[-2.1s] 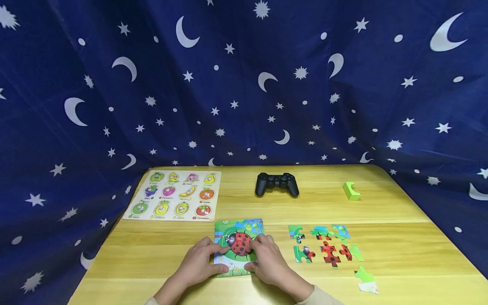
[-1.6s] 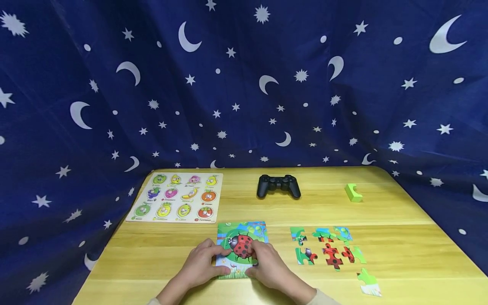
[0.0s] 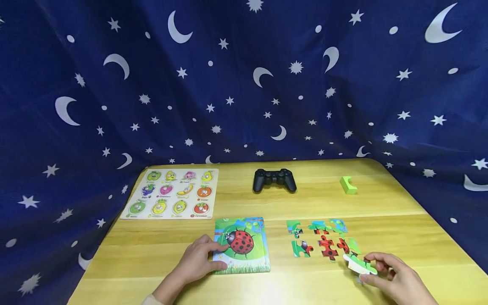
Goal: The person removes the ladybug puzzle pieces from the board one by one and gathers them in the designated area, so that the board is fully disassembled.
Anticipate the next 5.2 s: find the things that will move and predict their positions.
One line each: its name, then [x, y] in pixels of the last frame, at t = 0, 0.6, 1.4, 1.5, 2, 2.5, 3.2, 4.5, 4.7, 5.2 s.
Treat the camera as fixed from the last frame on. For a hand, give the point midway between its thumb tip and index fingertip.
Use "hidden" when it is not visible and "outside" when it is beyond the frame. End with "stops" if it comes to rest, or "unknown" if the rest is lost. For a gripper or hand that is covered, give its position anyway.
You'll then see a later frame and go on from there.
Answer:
ladybug puzzle edge piece with grass and black legs: [359, 265] [345, 276] [340, 274] [340, 274] [341, 275] [340, 275] [333, 273] [340, 276] stops
right hand: [370, 271] [356, 283] [351, 280] [351, 280] [352, 280] [353, 279] [337, 272] [244, 263] [237, 262] [234, 265]

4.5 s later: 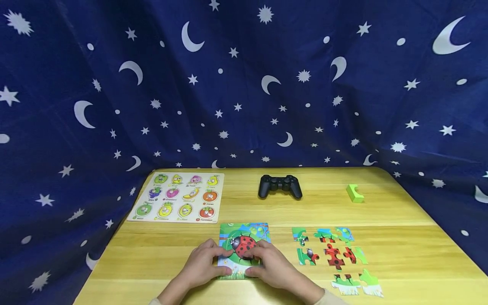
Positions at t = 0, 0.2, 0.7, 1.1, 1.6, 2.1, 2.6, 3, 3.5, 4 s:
green and white ladybug puzzle corner piece: [227, 264] [227, 264] [227, 264] [228, 268] [228, 268] [228, 268] [228, 267] [228, 266] [304, 268] [342, 273]
left hand: [237, 266] [238, 266] [237, 265] [229, 264] stops
right hand: [248, 268] [242, 267] [238, 271] [238, 272] [238, 273] [238, 275] [237, 274] [241, 273] [314, 274] [352, 279]

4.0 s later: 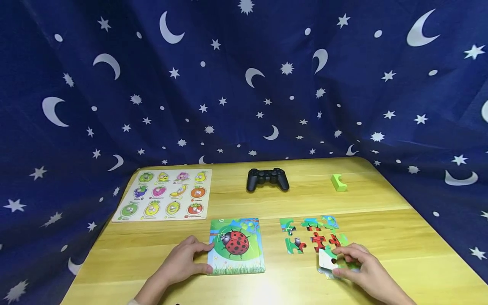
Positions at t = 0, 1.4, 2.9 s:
green and white ladybug puzzle corner piece: [328, 260] [303, 268] hidden
right hand: [338, 264] [313, 272] unknown

